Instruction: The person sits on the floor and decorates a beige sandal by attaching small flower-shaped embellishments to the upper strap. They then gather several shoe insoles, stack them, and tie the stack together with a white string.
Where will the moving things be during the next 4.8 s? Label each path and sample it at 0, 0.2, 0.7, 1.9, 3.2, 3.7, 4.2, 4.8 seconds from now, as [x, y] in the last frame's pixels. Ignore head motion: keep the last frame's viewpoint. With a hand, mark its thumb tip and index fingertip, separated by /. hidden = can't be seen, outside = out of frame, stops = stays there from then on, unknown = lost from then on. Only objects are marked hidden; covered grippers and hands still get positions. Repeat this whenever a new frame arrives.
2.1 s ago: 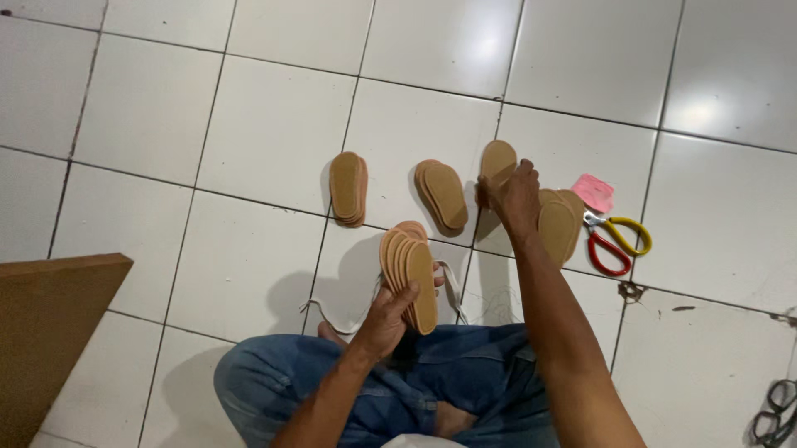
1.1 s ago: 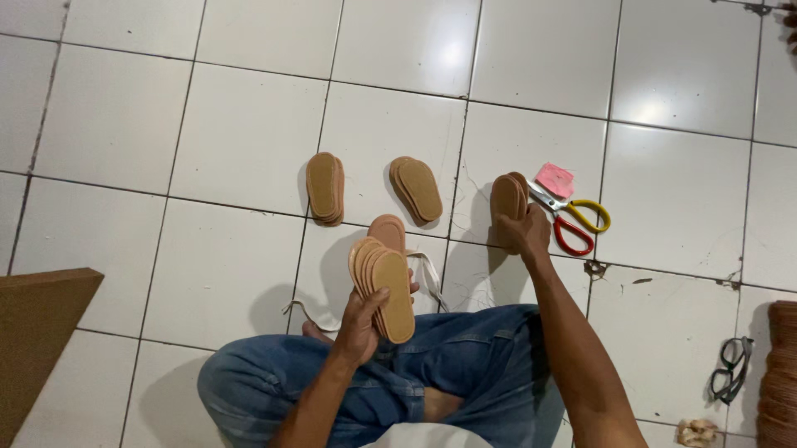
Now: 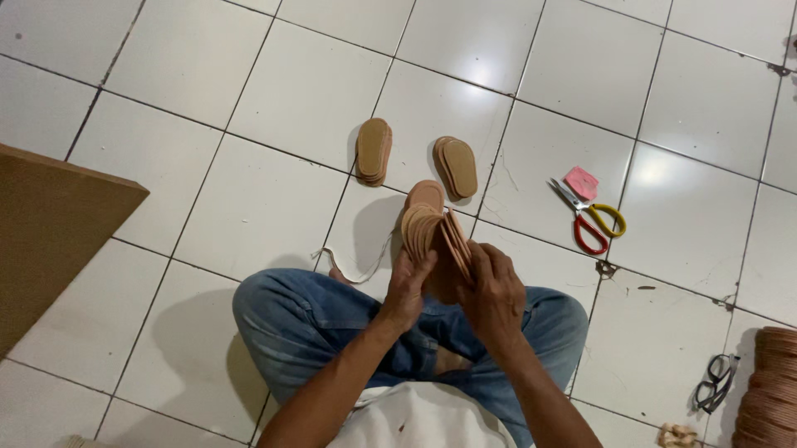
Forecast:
bundle of stacked insoles: [425, 197] [425, 197] [425, 197] [425, 197] [431, 219] stops
small stack of tan insoles: [372, 151] [372, 151] [372, 151] [372, 151] [372, 151] [374, 154] [385, 157] [407, 161]
small stack of tan insoles: [456, 167] [456, 167] [456, 167] [456, 167] [456, 167] [452, 171] [475, 173] [445, 173]
small stack of tan insoles: [457, 245] [436, 244] [536, 224] [567, 202] hidden hidden hidden hidden
fanned stack of tan insoles: [425, 240] [420, 233] [525, 209] [553, 206] hidden hidden hidden hidden
left hand: [432, 257]/[434, 234] [436, 262]/[436, 243] [494, 257]/[474, 205] [430, 240]/[430, 222] [415, 209]/[400, 203] [376, 167]/[352, 159] [387, 169]/[374, 158] [410, 173]/[404, 162]
right hand: [457, 272]/[470, 242] [442, 283]/[453, 250] [499, 243]/[523, 213] [533, 229]/[560, 204] [461, 204]/[460, 196] [448, 180]/[474, 167] [471, 187]/[488, 174] [447, 176]/[460, 154]

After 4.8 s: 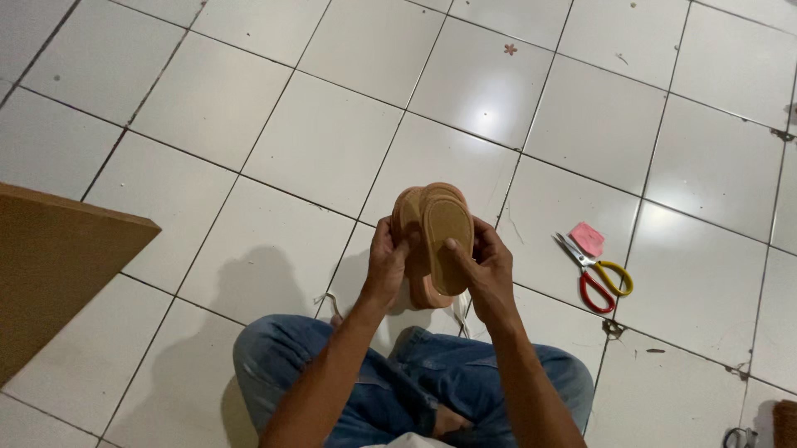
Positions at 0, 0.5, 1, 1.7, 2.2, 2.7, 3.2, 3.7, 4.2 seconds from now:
bundle of stacked insoles: [428, 291] [428, 291] [428, 291] [428, 291] [439, 257] [431, 269] [431, 269] [437, 265] [434, 262]
white string: [458, 315] [458, 315] [458, 315] [458, 315] [458, 315] [458, 315] [468, 281] [459, 266] [455, 267]
small stack of tan insoles: [410, 221] [436, 253] [541, 247] [515, 265] hidden hidden hidden hidden hidden
small stack of tan insoles: [447, 236] [453, 262] [525, 255] [505, 269] hidden hidden hidden hidden hidden
left hand: [413, 230]/[408, 218] [436, 251]/[436, 240] [452, 258]/[443, 224] [396, 256]/[393, 243] [434, 254]/[415, 237] [400, 259]/[387, 245] [390, 286]/[380, 278] [452, 289]/[448, 244] [446, 288]/[445, 243]
right hand: [449, 240]/[463, 217] [451, 277]/[474, 242] [516, 262]/[543, 244] [507, 273]/[524, 254] [448, 266]/[455, 243] [456, 284]/[469, 279] [487, 285]/[490, 286] [467, 265]/[461, 265] [463, 266]/[455, 273]

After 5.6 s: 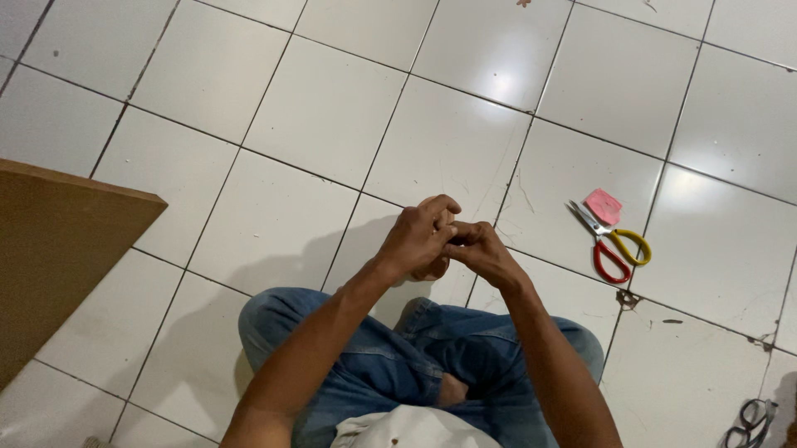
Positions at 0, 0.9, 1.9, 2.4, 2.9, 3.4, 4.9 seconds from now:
white string: [446, 227] [433, 242] [445, 242] [443, 238] [448, 236] [452, 239] [435, 248]
left hand: [455, 229]/[457, 212] [427, 238]/[423, 233] [427, 250]/[419, 236] [427, 226]/[422, 239] [425, 232]/[418, 242] [426, 238]/[419, 234] [432, 234]/[427, 224]
right hand: [441, 248]/[438, 243] [439, 245]/[441, 240] [444, 244]/[450, 245] [440, 243]/[434, 254] [458, 238]/[452, 252] [466, 232]/[460, 250] [446, 258]/[441, 247]

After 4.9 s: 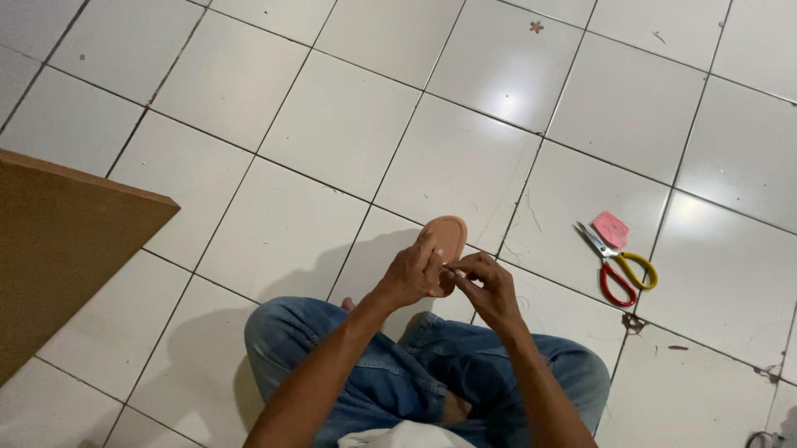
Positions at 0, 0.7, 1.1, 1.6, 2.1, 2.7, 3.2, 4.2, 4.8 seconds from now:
left hand: [440, 251]/[434, 241] [434, 246]/[436, 231] [449, 260]/[445, 247] [444, 269]/[441, 260] [449, 272]/[445, 271] [433, 265]/[436, 272] [436, 265]/[439, 270] [437, 260]/[439, 265] [442, 258]/[444, 263]
right hand: [452, 276]/[448, 265] [452, 262]/[447, 256] [449, 265]/[448, 256] [451, 261]/[447, 259] [450, 277]/[460, 249] [446, 276]/[446, 267] [444, 274]/[446, 267] [449, 268]/[448, 255] [448, 266]/[448, 256]

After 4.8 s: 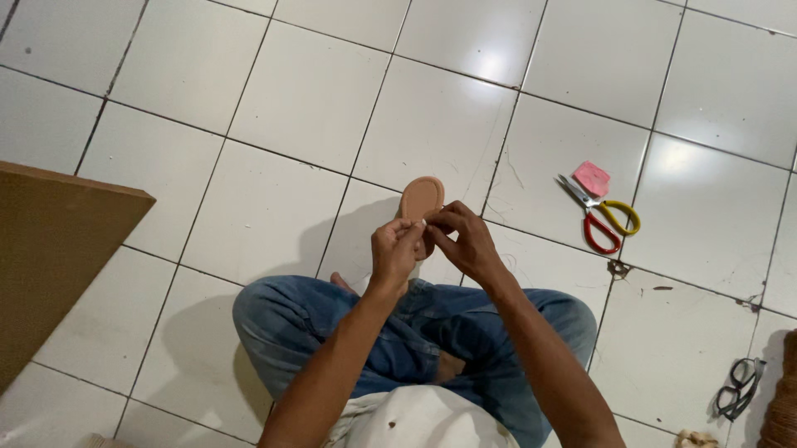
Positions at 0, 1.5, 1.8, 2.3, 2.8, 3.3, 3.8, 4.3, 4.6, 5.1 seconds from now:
bundle of stacked insoles: [421, 213] [437, 226] [438, 224] [435, 224] [406, 233] [434, 232] [436, 234] [422, 238] [423, 239] [430, 238]
white string: [423, 223] [444, 232] [445, 231] [448, 229] [414, 244] [436, 249] [417, 234] [403, 231] [405, 231] [410, 229]
left hand: [422, 222]/[425, 227] [441, 229]/[436, 229] [442, 228]/[437, 229] [437, 241]/[433, 235] [400, 236]/[377, 217] [391, 228]/[389, 229] [424, 205]/[418, 188] [405, 201]/[407, 184] [403, 202]/[404, 187] [405, 211]/[404, 209]
right hand: [429, 230]/[428, 220] [459, 227]/[458, 231] [452, 233]/[452, 226] [462, 223]/[465, 221] [442, 240]/[452, 221] [484, 233]/[472, 230] [465, 208]/[462, 193] [441, 205]/[439, 202] [439, 203]/[441, 205] [429, 283]/[431, 257]

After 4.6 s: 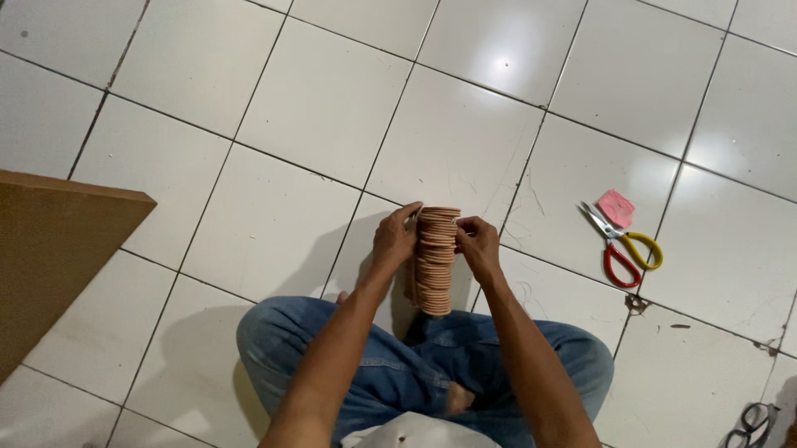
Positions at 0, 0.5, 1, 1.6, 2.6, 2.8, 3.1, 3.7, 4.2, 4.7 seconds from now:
bundle of stacked insoles: [435, 259] [442, 260] [457, 250] [454, 253] [442, 245] [446, 254] [430, 266] [419, 265] [504, 284] [747, 446]
white string: [416, 249] [422, 249] [462, 236] [454, 256] [443, 243] [447, 258] [429, 270] [416, 268] [514, 300] [755, 443]
left hand: [416, 219]/[418, 203] [417, 229]/[416, 225] [440, 247]/[443, 227] [448, 259]/[439, 243] [407, 250]/[401, 239] [420, 257]/[415, 239] [419, 274]/[410, 257] [405, 269]/[397, 263] [477, 321]/[489, 289] [588, 433]/[606, 405]
right hand: [454, 223]/[455, 224] [439, 307]/[442, 279] [461, 268]/[482, 247] [464, 267]/[475, 263] [477, 269]/[487, 251] [464, 275]/[475, 251] [442, 279]/[451, 262] [431, 276]/[443, 265] [500, 301]/[535, 284] outside

